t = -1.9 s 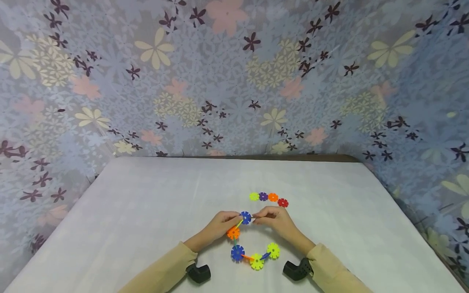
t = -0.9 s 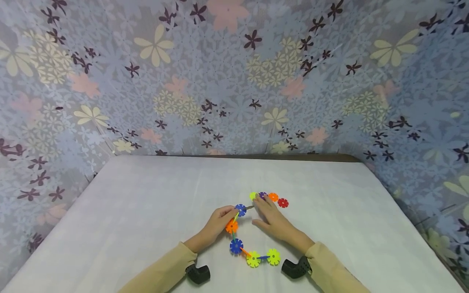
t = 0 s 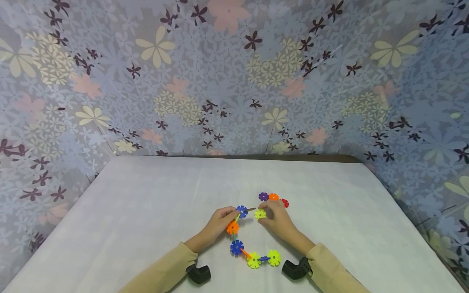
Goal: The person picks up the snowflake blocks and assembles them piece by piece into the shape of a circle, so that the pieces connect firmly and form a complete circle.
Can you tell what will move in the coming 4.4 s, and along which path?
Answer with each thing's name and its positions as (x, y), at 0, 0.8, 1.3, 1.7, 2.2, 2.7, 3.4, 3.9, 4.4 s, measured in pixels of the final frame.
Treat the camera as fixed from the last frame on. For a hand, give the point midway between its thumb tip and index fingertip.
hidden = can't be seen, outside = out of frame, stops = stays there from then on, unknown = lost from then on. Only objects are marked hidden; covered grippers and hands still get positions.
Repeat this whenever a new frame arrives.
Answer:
multicolored chain of snowflake blocks: (233, 228) (232, 230) (231, 230) (231, 231) (230, 236) (233, 231) (233, 242) (232, 252) (232, 253)
lime-yellow snowflake block: (260, 215) (260, 213) (259, 214) (257, 215) (252, 214) (247, 202) (248, 211) (244, 217) (244, 218)
purple snowflake block: (264, 196) (264, 196) (264, 196) (264, 196) (262, 196) (262, 211) (257, 212) (252, 217) (253, 218)

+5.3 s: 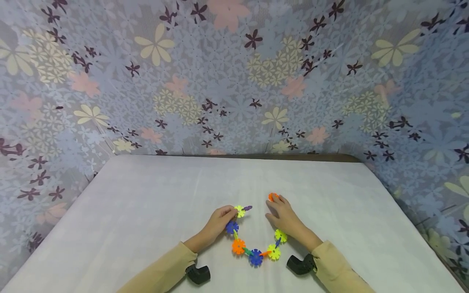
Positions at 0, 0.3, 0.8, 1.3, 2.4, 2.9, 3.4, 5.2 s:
multicolored chain of snowflake blocks: (239, 247) (243, 247) (245, 252) (245, 254) (251, 257) (254, 267) stops
lime-yellow snowflake block: (240, 212) (239, 212) (240, 216) (241, 218) (240, 221) (235, 233) stops
purple snowflake block: (248, 208) (246, 207) (248, 211) (249, 213) (245, 214) (239, 225) stops
orange snowflake block: (273, 197) (268, 203) (263, 208) (258, 209) (251, 209) (245, 218) stops
red snowflake block: (284, 203) (284, 203) (284, 203) (284, 203) (284, 203) (284, 202) (283, 202) (255, 218)
left hand: (242, 213) (244, 213) (246, 217) (246, 219) stops
right hand: (272, 206) (274, 205) (268, 206) (264, 207) (260, 205) (281, 199) (286, 202) (280, 221)

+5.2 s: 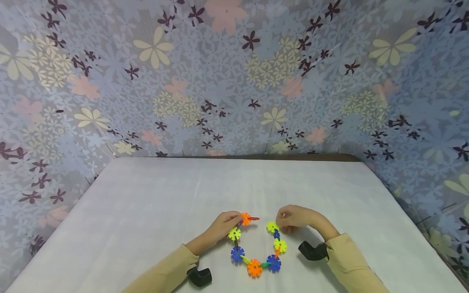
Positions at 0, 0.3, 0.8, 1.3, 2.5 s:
right hand: (280, 221) (277, 223) (272, 219) (270, 219) unknown

